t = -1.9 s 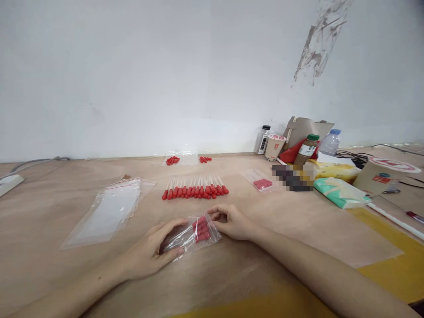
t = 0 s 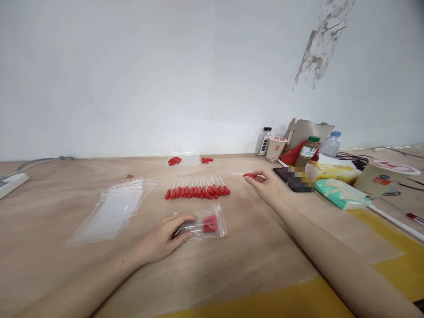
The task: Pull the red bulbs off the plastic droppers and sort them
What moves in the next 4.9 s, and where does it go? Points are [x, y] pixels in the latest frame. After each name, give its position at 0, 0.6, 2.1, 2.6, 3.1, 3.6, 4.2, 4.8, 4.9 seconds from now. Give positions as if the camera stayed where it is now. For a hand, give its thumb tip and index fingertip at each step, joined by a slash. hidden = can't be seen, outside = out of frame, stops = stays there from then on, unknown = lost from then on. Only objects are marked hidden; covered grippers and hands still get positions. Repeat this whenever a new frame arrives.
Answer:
red-bulb dropper: [244, 175] [231, 184] [232, 185] [233, 185] [233, 185] [233, 185] hidden hidden hidden
bunch of red-bulb droppers: hidden hidden hidden hidden [204, 224] [213, 217] [225, 210] [229, 180] [229, 182]
right hand: [246, 177]/[251, 175] [233, 190]/[232, 186] [235, 188]/[234, 186] [221, 222]/[220, 220] [217, 235]/[215, 221] [218, 222]/[211, 219] [236, 211]/[233, 204] [232, 184]/[232, 182] [230, 186]/[230, 183]

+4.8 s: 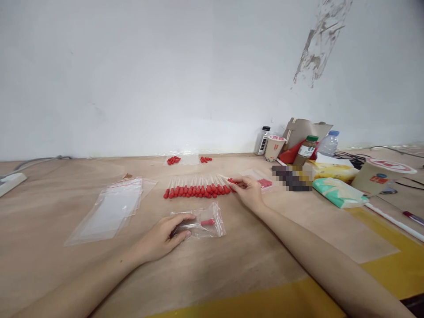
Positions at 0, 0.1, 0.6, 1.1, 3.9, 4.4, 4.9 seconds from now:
clear zip bag: [197, 223] [198, 222] [197, 221] [196, 221] [83, 224] stops
clear zip bag: [261, 180] [261, 180] [261, 180] [261, 180] [243, 182] [207, 227] [206, 225]
left hand: [188, 231]/[196, 218] [188, 231]/[195, 218] [188, 230]/[195, 218] [188, 233]/[196, 218] [184, 212]/[185, 208] [198, 219]/[200, 213] [197, 225]/[191, 211]
right hand: [231, 183]/[231, 181] [229, 185]/[229, 182] [227, 187]/[225, 184] [215, 223]/[215, 219] [247, 179]/[246, 183] [227, 197]/[233, 192] [203, 220]/[204, 215]

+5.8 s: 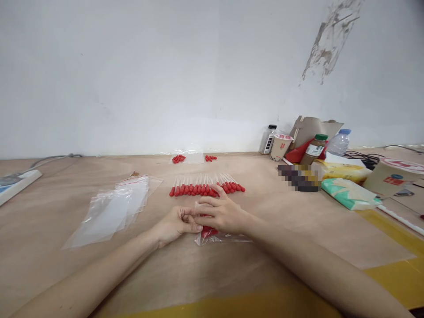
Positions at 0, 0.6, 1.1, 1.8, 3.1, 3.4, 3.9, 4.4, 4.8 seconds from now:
clear zip bag: [216, 233] [213, 229] [213, 228] [217, 223] [214, 219] stops
bunch of red-bulb droppers: hidden hidden hidden [215, 228] [199, 218] [183, 218] [157, 232] [165, 187] [168, 187]
left hand: [206, 229]/[208, 218] [196, 222]/[201, 225] [198, 226]/[198, 233] [198, 221]/[206, 220] [191, 219]/[189, 219] [175, 224]/[174, 216] [160, 238]/[157, 233] [174, 189]/[166, 189] [178, 191]/[169, 187]
right hand: [201, 220]/[196, 222] [205, 214]/[206, 221] unknown

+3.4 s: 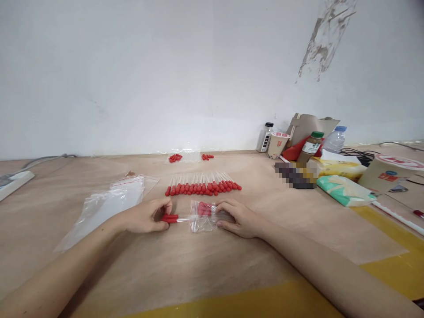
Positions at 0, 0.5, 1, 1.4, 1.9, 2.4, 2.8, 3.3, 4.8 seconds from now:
bunch of red-bulb droppers: [178, 218] [150, 233] [160, 187] [163, 187] [163, 188] [163, 188] [163, 188] [163, 188] hidden
bunch of red-bulb droppers: [211, 212] [211, 211] [210, 211] [211, 211] [211, 210] [208, 214] [209, 218] [204, 219] [164, 187]
left hand: [170, 224]/[170, 215] [155, 238]/[151, 233] [170, 189]/[161, 189] [174, 190]/[165, 186] [169, 184]/[163, 182] [195, 217]/[196, 213] [194, 224]/[196, 218] [193, 224]/[195, 224] [161, 190]/[166, 187]

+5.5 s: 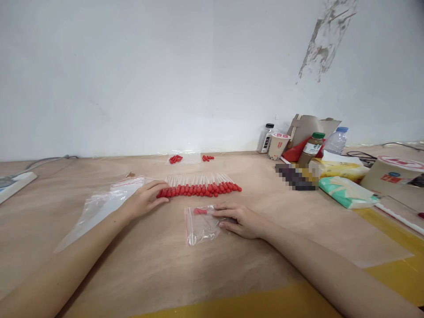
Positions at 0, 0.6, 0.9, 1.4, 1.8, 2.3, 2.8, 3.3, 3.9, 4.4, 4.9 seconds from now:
clear zip bag: [207, 224] [206, 223] [203, 223] [206, 222] [208, 219] [208, 219] [203, 229] [177, 222] [113, 206] [97, 215] [97, 215]
red-bulb dropper: [207, 212] [205, 212] [202, 216] [194, 215] [150, 171] [165, 187] [162, 188] hidden hidden hidden hidden
left hand: [166, 197]/[169, 188] [192, 216]/[193, 212] [196, 219]/[197, 212] [186, 215]/[182, 215] [147, 177]/[144, 175] [166, 193]/[167, 189] [186, 223]/[196, 216] [175, 219]/[176, 220] [113, 197]/[115, 190] [177, 226]/[182, 213] [212, 189]/[206, 189]
right hand: [221, 225]/[211, 215] [220, 227]/[209, 218] [218, 228]/[206, 222] [221, 224]/[209, 213] [224, 221]/[212, 212] [223, 221]/[213, 212] [218, 231]/[207, 217] [220, 222]/[213, 215] [222, 221]/[214, 216] [220, 228]/[211, 214] [213, 214]/[210, 215]

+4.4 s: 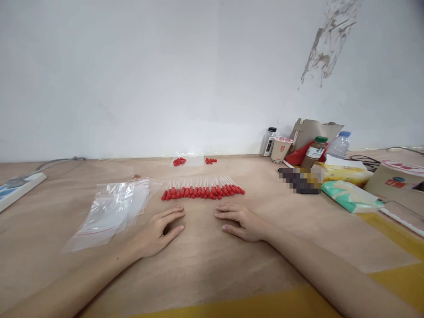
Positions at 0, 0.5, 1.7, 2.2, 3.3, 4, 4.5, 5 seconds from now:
red dropper bulb: hidden hidden [194, 214] [196, 215] [174, 205] [176, 209] [189, 208] hidden
clear dropper tube: hidden hidden [207, 213] [208, 216] [222, 204] [218, 201] [218, 206] [219, 207]
left hand: [181, 227]/[187, 214] [216, 192]/[210, 192] [190, 214]/[191, 214] [200, 219]/[201, 215] [175, 207]/[179, 202] [180, 211]/[181, 209] [188, 202]/[189, 200] [210, 194]/[209, 192]
right hand: [224, 230]/[215, 217] [217, 216]/[214, 217] [212, 213]/[207, 206] [208, 216]/[208, 216] [228, 206]/[226, 207] [222, 206]/[222, 211] [214, 226]/[217, 210] [214, 224]/[216, 209]

